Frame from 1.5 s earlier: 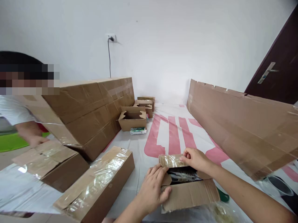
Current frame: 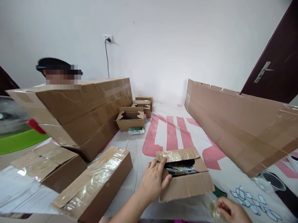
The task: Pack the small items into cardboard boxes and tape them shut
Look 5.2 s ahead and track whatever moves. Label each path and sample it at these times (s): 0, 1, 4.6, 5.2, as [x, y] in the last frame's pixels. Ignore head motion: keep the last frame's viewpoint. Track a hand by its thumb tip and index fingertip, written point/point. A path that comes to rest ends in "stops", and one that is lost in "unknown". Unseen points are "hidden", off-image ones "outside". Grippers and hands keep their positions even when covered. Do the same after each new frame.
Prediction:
small cardboard box: [184, 175] [187, 179] [129, 132] [129, 128]
white snack packets: [180, 170] [178, 169] [131, 143] [125, 140]
left hand: [168, 174]/[167, 157] [169, 193]/[171, 153] [140, 148]/[131, 148] [132, 139]/[126, 140]
right hand: [217, 205]/[220, 208] [181, 172]/[183, 169] [140, 147]/[142, 143] [147, 151]/[144, 152]

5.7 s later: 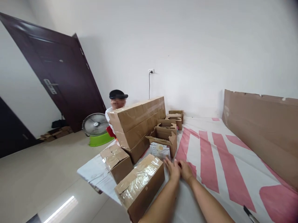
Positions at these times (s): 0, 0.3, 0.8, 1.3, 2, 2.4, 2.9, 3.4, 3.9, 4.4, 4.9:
oblong taped cardboard box: [142, 185] [142, 185] [150, 181] [201, 192] [198, 195] [201, 194] [201, 191] [201, 193] [202, 190] [202, 190] [207, 196]
green utility knife: [250, 214] [250, 214] [255, 220] outside [193, 176] [219, 178] [252, 179] [218, 174] [241, 174] hidden hidden
left hand: [175, 160]/[169, 156] outside/[175, 219] [143, 199]/[131, 182] [183, 208]/[173, 174] [183, 206]/[179, 182] [182, 205]/[178, 185] [183, 203]/[183, 185] [182, 202]/[183, 188] [183, 201]/[184, 181] [177, 199]/[180, 188] [179, 205]/[177, 179]
right hand: [178, 165]/[177, 166] [178, 165]/[177, 167] [180, 170]/[181, 170] outside [198, 178]/[186, 174] [208, 180]/[201, 182] [244, 178]/[231, 182] [204, 179]/[198, 182] [239, 173]/[233, 176] unknown

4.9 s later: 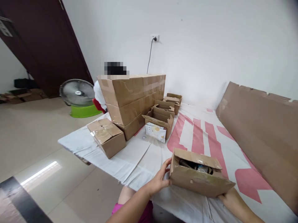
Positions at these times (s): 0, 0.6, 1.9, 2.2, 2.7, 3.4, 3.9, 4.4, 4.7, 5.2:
oblong taped cardboard box: [198, 175] [194, 178] [194, 177] [197, 178] [195, 180] [197, 182] [194, 180] [195, 177] [194, 178] [192, 175]
left hand: [172, 181]/[171, 158] [175, 181]/[176, 172] [177, 177]/[178, 171] [180, 167]/[178, 169] [180, 164]/[179, 167] [180, 167]/[178, 171] [181, 162]/[180, 163] [180, 161]/[180, 164] [181, 162]/[180, 165] [182, 164]/[182, 165]
right hand: [217, 191]/[210, 183] [205, 159]/[198, 150] outside/[239, 211] [229, 174]/[221, 176] [196, 166]/[192, 165] [195, 175]/[193, 177] [195, 170]/[194, 172] [192, 180]/[192, 187] [193, 173]/[192, 178] [205, 164]/[204, 166]

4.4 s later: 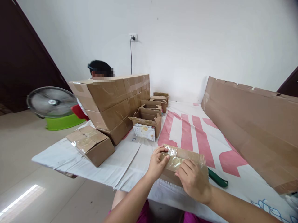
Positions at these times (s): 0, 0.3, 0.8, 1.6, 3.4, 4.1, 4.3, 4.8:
oblong taped cardboard box: [182, 167] [181, 167] [180, 166] [183, 164] [185, 177] [172, 140] [174, 137] [188, 140]
colorful snack bag: hidden hidden hidden hidden [176, 168] [211, 136] [201, 147] [181, 165]
crumpled wad of clear tape: hidden hidden hidden [230, 213] hidden [250, 221] [250, 221] hidden
left hand: [168, 155]/[168, 158] [169, 156]/[168, 159] [170, 158]/[170, 158] [168, 158]/[169, 156] [164, 175]/[166, 173] [152, 144]/[154, 143] [162, 137]/[164, 136] [168, 142]/[166, 140]
right hand: [179, 170]/[179, 176] [180, 163]/[180, 168] [191, 154]/[190, 156] outside/[221, 215] [186, 169]/[186, 174] [224, 138]/[218, 146] [214, 150]/[210, 157] [191, 167]/[189, 155]

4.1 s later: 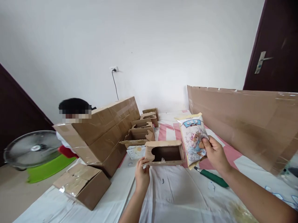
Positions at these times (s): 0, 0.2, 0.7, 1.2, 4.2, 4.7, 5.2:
oblong taped cardboard box: [165, 153] [166, 149] [181, 148] [181, 148] [147, 157] [143, 149] [139, 142]
colorful snack bag: [193, 139] [189, 153] [181, 177] [182, 165] [152, 171] [144, 161] [138, 154]
left hand: [148, 164]/[149, 162] [156, 153]/[157, 152] [163, 156]/[162, 155] [173, 169]/[168, 157] [140, 178]/[129, 170] unknown
right hand: [203, 139]/[202, 147] [199, 152]/[199, 160] [191, 176]/[186, 164] [193, 171]/[194, 156] [163, 175]/[165, 154] unknown

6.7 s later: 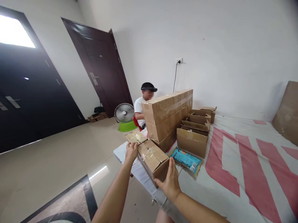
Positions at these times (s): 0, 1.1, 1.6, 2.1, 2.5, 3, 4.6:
wide taped cardboard box: [154, 161] outside outside outside outside outside outside
long cardboard box with glossy tape: [136, 138] hidden hidden [156, 173] stops
right hand: [156, 179]/[170, 157] outside outside outside outside outside/[247, 204] outside

